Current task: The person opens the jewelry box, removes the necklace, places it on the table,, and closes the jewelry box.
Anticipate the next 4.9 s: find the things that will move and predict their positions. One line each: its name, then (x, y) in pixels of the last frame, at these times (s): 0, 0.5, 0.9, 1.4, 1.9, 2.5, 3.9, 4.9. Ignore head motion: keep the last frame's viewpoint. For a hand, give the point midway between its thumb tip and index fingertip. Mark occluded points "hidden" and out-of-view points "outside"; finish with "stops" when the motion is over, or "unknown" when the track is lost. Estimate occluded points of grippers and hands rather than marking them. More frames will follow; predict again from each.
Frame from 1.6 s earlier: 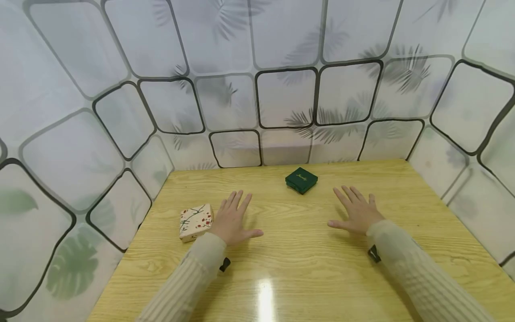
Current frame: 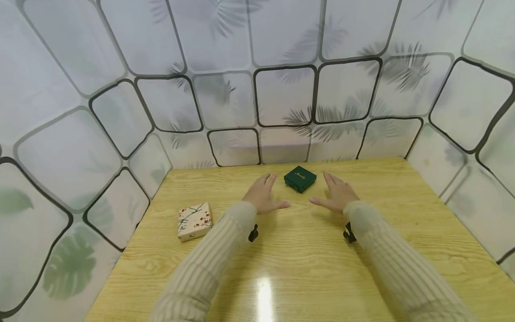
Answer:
green jewelry box lid with gold lettering: (300, 176) (300, 176) (300, 176) (300, 176) (299, 175) (298, 176) (292, 190) (289, 212)
green jewelry box base with black insert: (300, 185) (300, 185) (300, 185) (300, 185) (298, 184) (297, 185) (291, 199) (288, 223)
left hand: (283, 187) (286, 182) (287, 181) (287, 180) (285, 181) (285, 181) (274, 186) (281, 206)
right hand: (316, 184) (314, 181) (311, 180) (308, 178) (305, 179) (306, 179) (298, 191) (296, 213)

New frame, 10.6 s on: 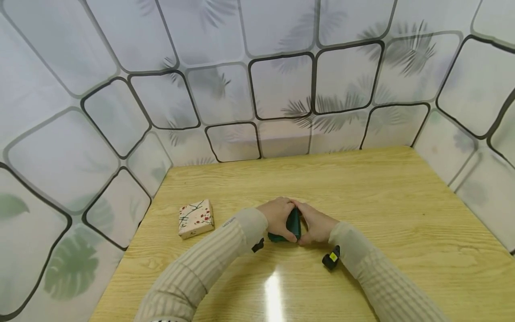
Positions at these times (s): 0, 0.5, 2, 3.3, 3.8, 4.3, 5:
green jewelry box lid with gold lettering: (293, 222) (292, 221) (292, 221) (285, 218) (282, 217) (279, 208) (261, 189)
green jewelry box base with black insert: (283, 237) (283, 237) (285, 237) (290, 233) (290, 231) (290, 229) (290, 226)
left hand: (296, 221) (296, 222) (298, 219) (287, 220) (284, 218) (280, 209) (261, 190)

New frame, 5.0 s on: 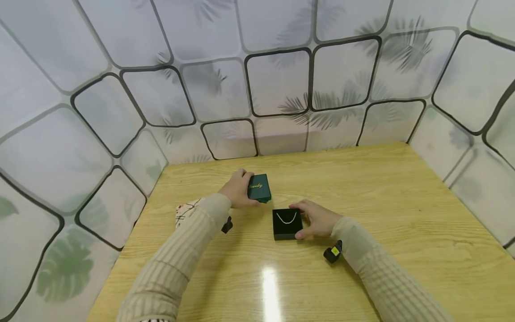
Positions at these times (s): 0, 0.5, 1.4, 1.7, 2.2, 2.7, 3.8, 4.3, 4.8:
green jewelry box lid with gold lettering: (258, 187) (241, 182) (221, 181) (225, 183) (229, 185) (231, 189) (223, 190) stops
left hand: (258, 188) (239, 183) (219, 181) (221, 184) (223, 185) (225, 188) (245, 182) (264, 184) (275, 193)

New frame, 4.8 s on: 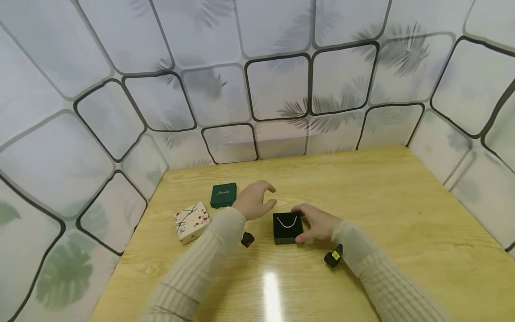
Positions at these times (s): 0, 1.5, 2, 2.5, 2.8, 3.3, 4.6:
thin silver necklace: (287, 225) (293, 222) (294, 222) (294, 220) (294, 218) stops
left hand: (276, 196) (289, 228) (288, 227) (287, 225) (288, 220) stops

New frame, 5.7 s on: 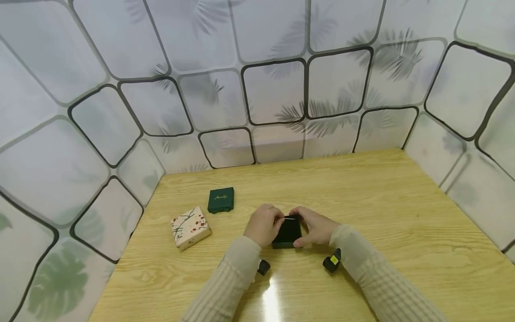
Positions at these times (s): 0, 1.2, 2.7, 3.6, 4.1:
left hand: (284, 219) (285, 219) (279, 212) (282, 209) (283, 207)

